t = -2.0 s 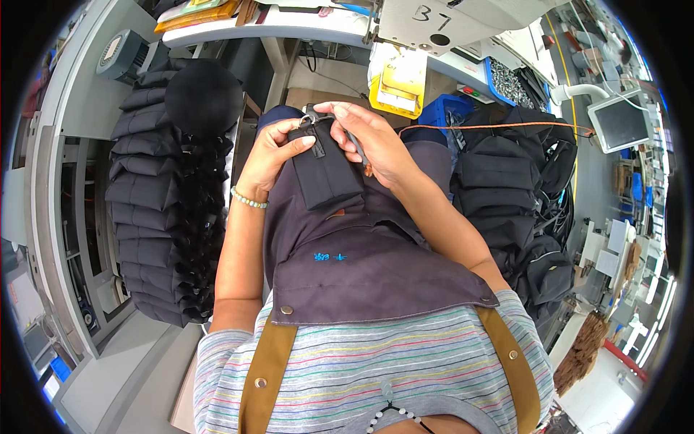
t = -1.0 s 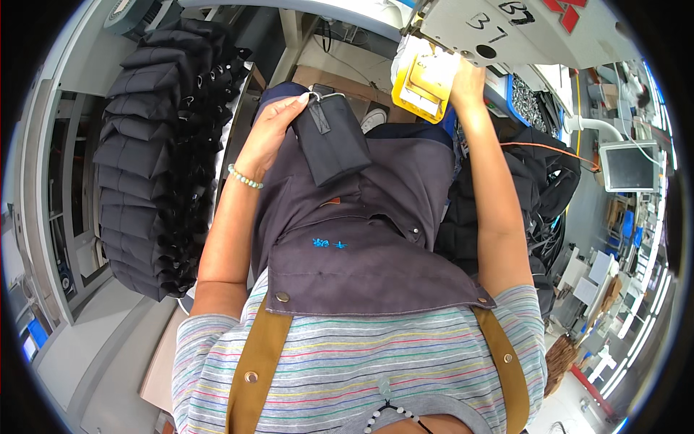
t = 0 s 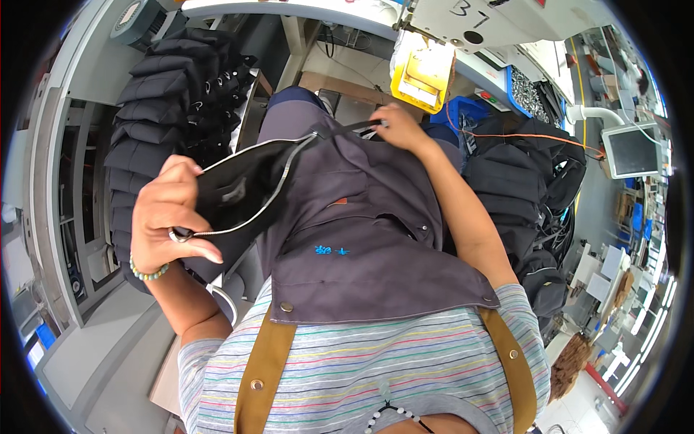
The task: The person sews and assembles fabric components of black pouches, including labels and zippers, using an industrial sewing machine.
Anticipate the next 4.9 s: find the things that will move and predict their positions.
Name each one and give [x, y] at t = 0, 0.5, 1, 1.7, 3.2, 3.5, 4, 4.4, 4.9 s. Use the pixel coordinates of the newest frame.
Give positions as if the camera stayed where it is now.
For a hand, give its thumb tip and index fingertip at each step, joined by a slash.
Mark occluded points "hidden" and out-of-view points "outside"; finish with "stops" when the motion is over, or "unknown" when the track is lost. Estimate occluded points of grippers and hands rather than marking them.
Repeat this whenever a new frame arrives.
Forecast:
black zippered pouch with strap: [244, 193] [275, 178] [278, 177] [284, 182] [276, 125] [273, 109] [197, 181] [131, 291] [150, 280]
left hand: [220, 277]/[203, 233] [288, 246]/[266, 222] [294, 252]/[281, 233] [293, 249]/[275, 225] [225, 144]/[218, 139] [262, 148]/[232, 132] [203, 191]/[180, 181] [134, 298]/[134, 291] [147, 281]/[143, 293]
right hand: [370, 129]/[368, 122] [363, 120]/[352, 118] [424, 67]/[407, 57] [356, 119]/[341, 118] [322, 134]/[320, 120] [299, 108]/[298, 99] [221, 172]/[215, 161] [219, 200]/[208, 180] [263, 202]/[257, 196]

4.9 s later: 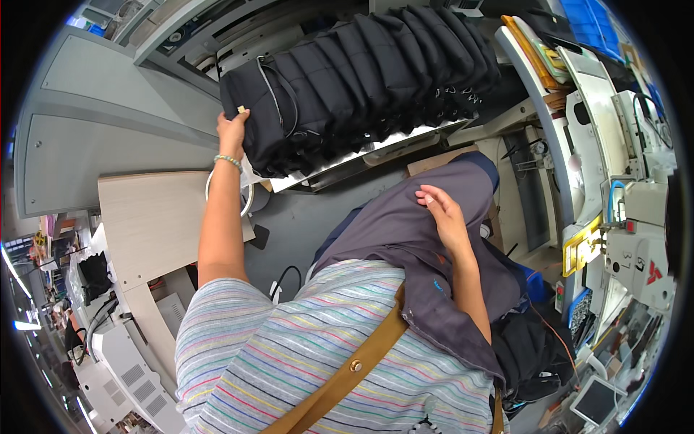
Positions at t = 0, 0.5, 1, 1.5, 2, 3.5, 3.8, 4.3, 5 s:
black zippered pouch with strap: [258, 109] [270, 99] [265, 105] [256, 109] [267, 104] [279, 91] [279, 91] [468, 219] [468, 219]
left hand: [258, 105]/[237, 106] [293, 76]/[276, 64] [287, 79]/[264, 72] [289, 82]/[268, 71] [259, 86]/[239, 78] [315, 76]/[282, 62] [312, 78]/[278, 62] [493, 222]/[504, 229] [535, 369]/[544, 365]
right hand: [434, 198]/[429, 188] [437, 200]/[429, 193] [438, 199]/[431, 193] [441, 204]/[434, 197] [442, 202]/[434, 197] [442, 203]/[434, 196] [444, 204]/[436, 197] [515, 285]/[518, 277] [527, 405]/[524, 410]

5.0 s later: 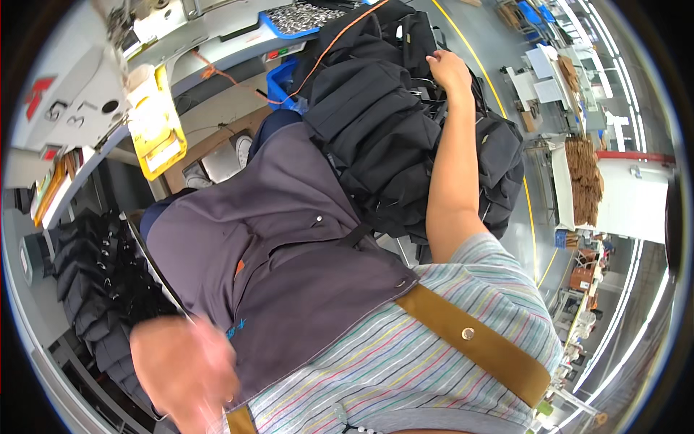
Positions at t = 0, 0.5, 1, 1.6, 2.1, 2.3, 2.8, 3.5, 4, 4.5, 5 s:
black zippered pouch with strap: [418, 46] [464, 31] [359, 71] [160, 342] [188, 283] [220, 266] [223, 276] [265, 229] [273, 246] [272, 261] [214, 254]
left hand: [229, 366]/[217, 355] [217, 243]/[223, 230] [214, 238]/[221, 220] [104, 365]/[124, 359] [201, 293]/[183, 286] [229, 267]/[197, 256] [273, 278]/[244, 265] [227, 235]/[247, 210] [280, 256]/[297, 225] [250, 259]/[264, 235] [180, 236]/[183, 235]
right hand: [431, 60]/[439, 60] [490, 47]/[482, 46] [577, 138]/[535, 105] [184, 274]/[167, 256] [193, 253]/[191, 253] [233, 260]/[227, 261] [232, 251]/[221, 251] [213, 180]/[224, 183] [191, 234]/[212, 230] [195, 251]/[215, 244] [202, 206]/[209, 208]

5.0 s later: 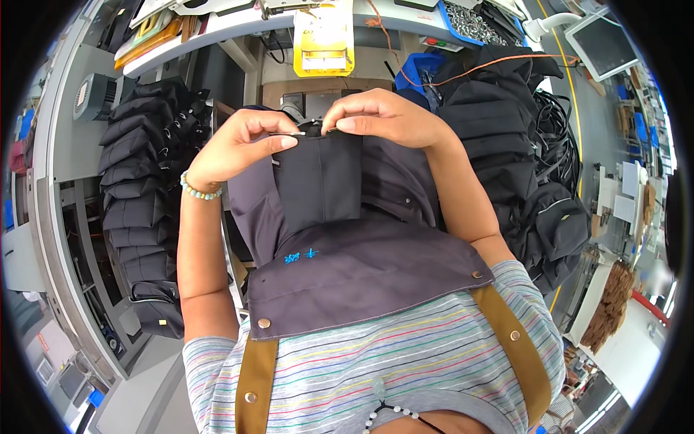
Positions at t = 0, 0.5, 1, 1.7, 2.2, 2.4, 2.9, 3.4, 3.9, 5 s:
black zippered pouch with strap: [319, 179] [334, 177] [312, 149] [314, 166] [301, 164] [295, 168] [301, 172] [314, 180] [307, 178] [310, 174]
short black webbing strip: hidden hidden hidden hidden hidden hidden [497, 16] [347, 99] [370, 85] [351, 90]
small metal ring: hidden hidden hidden hidden hidden hidden hidden [336, 108] [316, 108] [318, 101]
left hand: [293, 144]/[295, 145] [325, 162]/[319, 150] [280, 112]/[270, 122] [315, 121]/[293, 142] [286, 109]/[273, 138] [277, 113]/[267, 142] [301, 119]/[304, 116] [331, 114]/[332, 110] [309, 104]/[313, 110] [312, 103]/[315, 96]
right hand: [338, 129]/[336, 135] [336, 147]/[339, 145] [457, 39]/[454, 33] [500, 29]/[498, 26] [493, 24]/[493, 21] [494, 25]/[493, 26] [485, 22]/[493, 29] [338, 117]/[354, 121] [404, 60]/[380, 67] [384, 79]/[356, 82]

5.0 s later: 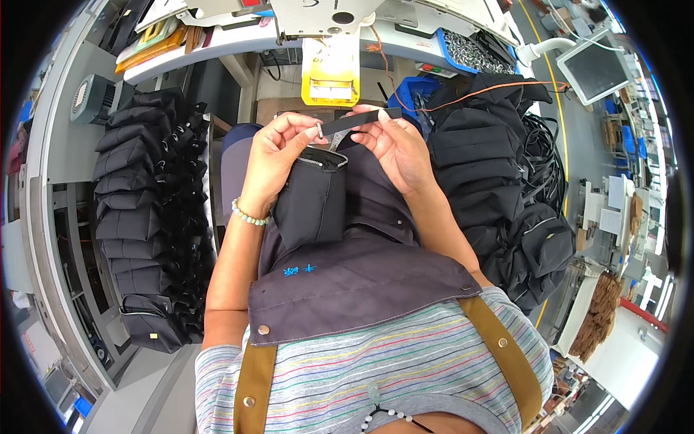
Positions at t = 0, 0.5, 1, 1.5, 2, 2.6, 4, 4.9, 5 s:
black zippered pouch with strap: [310, 201] [313, 208] [304, 204] [299, 196] [306, 192] [318, 175] [328, 197] [383, 203] [382, 207]
short black webbing strip: [352, 120] [334, 132] [372, 98] [351, 76] [332, 58] [333, 59] hidden hidden hidden
small metal ring: [320, 130] [341, 132] [393, 88] hidden hidden hidden hidden hidden hidden
left hand: [314, 132]/[317, 125] [309, 127]/[315, 143] [306, 128]/[307, 150] [318, 168]/[297, 178] [326, 150]/[323, 134] [326, 123]/[322, 87] [326, 134]/[328, 126] [355, 205]/[378, 191] [355, 209]/[377, 195]
right hand: [383, 111]/[356, 112] [366, 121]/[337, 121] [400, 89]/[393, 74] outside [364, 9]/[371, 10] [360, 34]/[348, 14] [343, 140]/[326, 128] [331, 155]/[343, 163] [327, 165]/[338, 173]

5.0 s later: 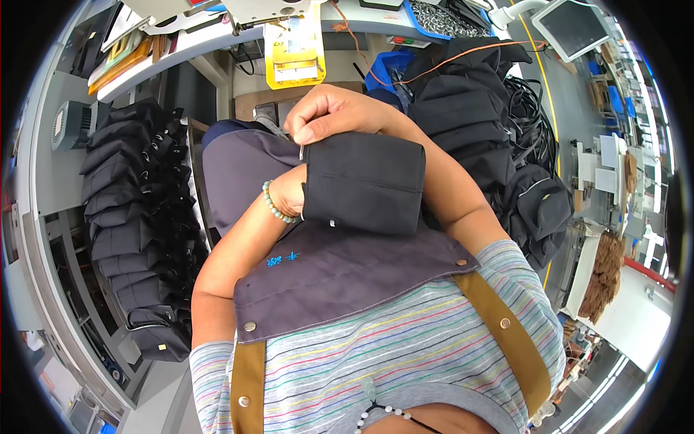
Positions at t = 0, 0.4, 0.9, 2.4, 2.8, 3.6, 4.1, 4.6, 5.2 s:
black zippered pouch with strap: [362, 182] [306, 172] [308, 142] [298, 92] [298, 91] [296, 98] [295, 93] [294, 90] [299, 78]
left hand: [336, 189]/[358, 172] [275, 131]/[279, 138] [275, 98]/[275, 104] [255, 60]/[251, 60] [251, 61]/[248, 52] [253, 77]/[255, 76] [255, 63]/[255, 62] [255, 58]/[251, 64] [306, 86]/[266, 43]
right hand: [298, 147]/[312, 154] [325, 119]/[329, 122] [342, 83]/[346, 91] [322, 39]/[316, 48] [321, 36]/[317, 47] [325, 37]/[320, 47] [322, 35]/[319, 46] [319, 35]/[317, 44] [322, 34]/[316, 39]

